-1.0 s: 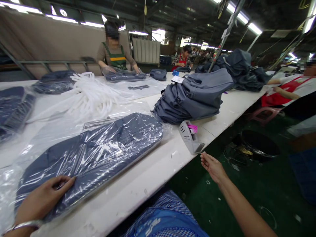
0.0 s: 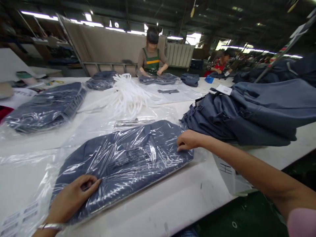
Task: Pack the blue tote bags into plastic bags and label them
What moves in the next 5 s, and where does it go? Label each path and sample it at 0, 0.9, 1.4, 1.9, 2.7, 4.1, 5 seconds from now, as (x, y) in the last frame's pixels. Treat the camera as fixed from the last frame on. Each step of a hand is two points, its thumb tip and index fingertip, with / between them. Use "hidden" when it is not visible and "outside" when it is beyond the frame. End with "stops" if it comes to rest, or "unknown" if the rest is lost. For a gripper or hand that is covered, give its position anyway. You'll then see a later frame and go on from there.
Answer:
blue tote bag in clear plastic: (126, 163) (125, 159) hidden hidden (141, 153) (139, 155) (144, 104)
right hand: (179, 150)/(182, 149) (245, 168)/(245, 168) (269, 186)/(263, 182) (252, 200)/(249, 197) (108, 184)/(111, 182) (146, 192)/(149, 186) (138, 149)/(139, 121)

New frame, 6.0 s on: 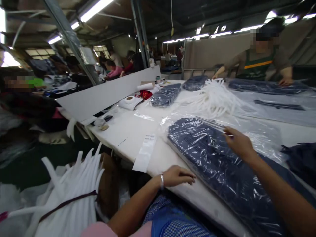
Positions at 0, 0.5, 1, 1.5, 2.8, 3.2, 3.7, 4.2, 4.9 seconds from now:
blue tote bag in clear plastic: (225, 165) (212, 153) stops
small barcode sticker: hidden hidden hidden (147, 143) (138, 137) (181, 147) (221, 152) (224, 142) (217, 145)
left hand: (191, 178)/(193, 175) (145, 145)/(144, 138) (146, 147)/(146, 139) (150, 145)/(149, 139) (137, 136)/(136, 136) (178, 148)/(180, 144) (215, 154)/(220, 148) (222, 139)/(222, 133) (215, 143)/(218, 137)
right hand: (221, 136)/(220, 130) (153, 143)/(156, 140) (151, 142)/(152, 143) (152, 143)/(151, 142) (153, 143)/(156, 138) (182, 150)/(181, 146) (224, 153)/(221, 155) (225, 142)/(228, 142) (219, 146)/(220, 144)

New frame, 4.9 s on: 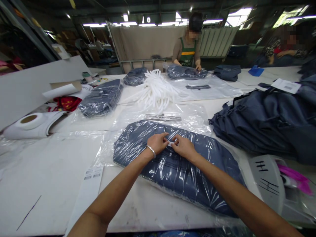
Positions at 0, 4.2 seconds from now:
left hand: (168, 142)/(169, 135) outside
right hand: (173, 144)/(173, 141) outside

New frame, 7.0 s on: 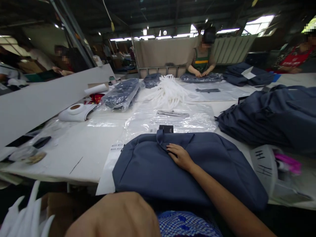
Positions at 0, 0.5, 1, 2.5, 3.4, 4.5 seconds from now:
blue tote bag: (190, 168) (191, 165) (193, 170) (196, 168) (187, 174) (187, 168)
right hand: (170, 154)/(166, 151) (170, 153)/(166, 151) (170, 154)/(167, 152) (176, 160)/(172, 154) (186, 197)/(180, 193) (191, 189)/(187, 177)

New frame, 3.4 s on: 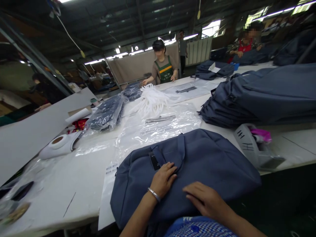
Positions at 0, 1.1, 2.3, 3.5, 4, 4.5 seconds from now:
blue tote bag: (185, 171) (182, 164) (185, 168) (184, 160) (189, 152) (191, 154)
left hand: (177, 175)/(179, 167) (178, 169)/(178, 160) (187, 216)/(192, 220) unknown
right hand: (188, 195)/(182, 193) (189, 185)/(185, 175) (176, 201)/(155, 190) (172, 163)/(170, 164) (157, 145)/(154, 148) (156, 158)/(155, 157)

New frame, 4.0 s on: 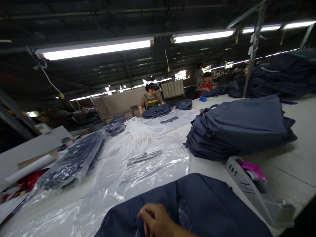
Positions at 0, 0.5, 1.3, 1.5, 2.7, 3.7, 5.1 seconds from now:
blue tote bag: (185, 211) (189, 211) (190, 221) (178, 227) stops
clear plastic bag: (141, 166) (141, 166) (145, 167) (144, 167) (143, 169) (146, 169) (146, 172)
right hand: (138, 215)/(135, 220) outside/(136, 236) (144, 206)/(140, 206) (146, 184)/(145, 181) (155, 167)/(154, 168) (175, 158)/(174, 154) unknown

